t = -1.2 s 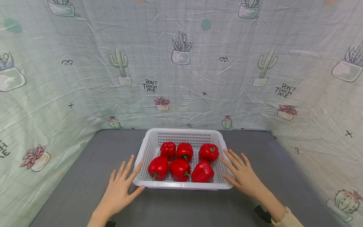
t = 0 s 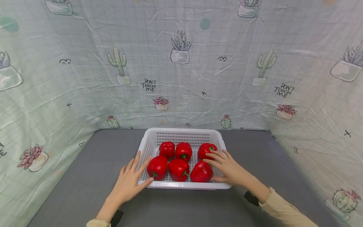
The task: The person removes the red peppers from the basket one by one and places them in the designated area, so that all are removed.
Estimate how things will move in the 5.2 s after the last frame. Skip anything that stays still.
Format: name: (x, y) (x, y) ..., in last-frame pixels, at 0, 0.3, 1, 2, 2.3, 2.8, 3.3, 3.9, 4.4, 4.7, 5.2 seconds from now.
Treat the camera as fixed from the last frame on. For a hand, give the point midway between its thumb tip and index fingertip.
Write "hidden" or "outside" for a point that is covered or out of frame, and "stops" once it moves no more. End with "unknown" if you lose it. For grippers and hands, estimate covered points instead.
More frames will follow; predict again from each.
red bell pepper: (201, 172) (201, 172) (201, 173) (201, 168) (202, 167) (208, 165) (213, 162) (222, 158) (233, 150) (239, 146) (242, 142)
right hand: (206, 171) (204, 172) (202, 172) (199, 169) (199, 168) (202, 165) (207, 164) (220, 159) (230, 151) (234, 147) (239, 141)

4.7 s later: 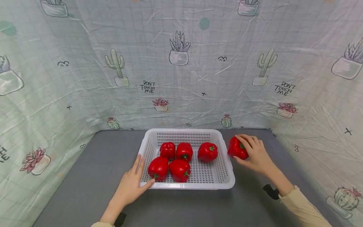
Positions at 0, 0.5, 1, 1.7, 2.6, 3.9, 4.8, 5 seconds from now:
red bell pepper: (239, 148) (242, 142) (243, 139) (237, 139) (235, 137) stops
right hand: (234, 148) (240, 142) (239, 138) (233, 138) (232, 136) (229, 135) (214, 146) (211, 149)

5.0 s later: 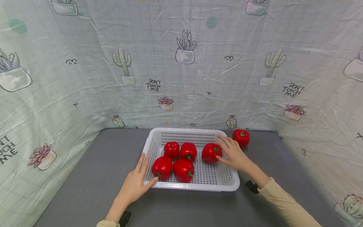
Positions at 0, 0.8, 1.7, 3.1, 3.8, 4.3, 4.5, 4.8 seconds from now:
red bell pepper: (212, 153) (211, 154) (211, 154) (214, 148) (221, 148) (228, 147) (230, 146) (240, 144)
right hand: (215, 150) (208, 152) (207, 155) (210, 149) (219, 150) (228, 149) (231, 148) (242, 146)

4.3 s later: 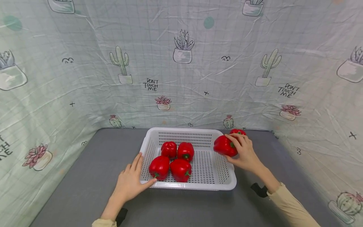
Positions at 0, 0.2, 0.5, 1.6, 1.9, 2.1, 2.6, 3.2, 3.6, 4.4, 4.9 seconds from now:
red bell pepper: (225, 146) (227, 145) (237, 143) (261, 145) (260, 143) (260, 142) (255, 142) stops
right hand: (225, 148) (228, 148) (239, 145) (262, 144) (261, 142) (260, 142) (254, 141) stops

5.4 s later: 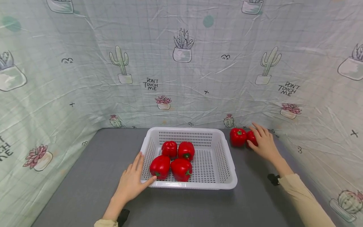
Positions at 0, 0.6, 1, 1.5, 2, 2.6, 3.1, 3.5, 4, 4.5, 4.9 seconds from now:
right hand: (248, 135) (234, 132) (216, 127) (187, 129) (182, 139) (183, 153) (184, 154) (184, 156) (185, 155) (184, 159) (184, 154)

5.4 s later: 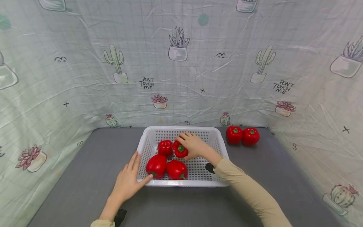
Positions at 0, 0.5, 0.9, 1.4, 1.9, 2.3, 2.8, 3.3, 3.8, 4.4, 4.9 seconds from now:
red bell pepper: (181, 149) (187, 143) (193, 143) (207, 142) (221, 142) (228, 142) (238, 145) (240, 148) stops
right hand: (178, 151) (184, 146) (189, 144) (202, 143) (217, 144) (224, 143) (234, 144) (237, 149) stops

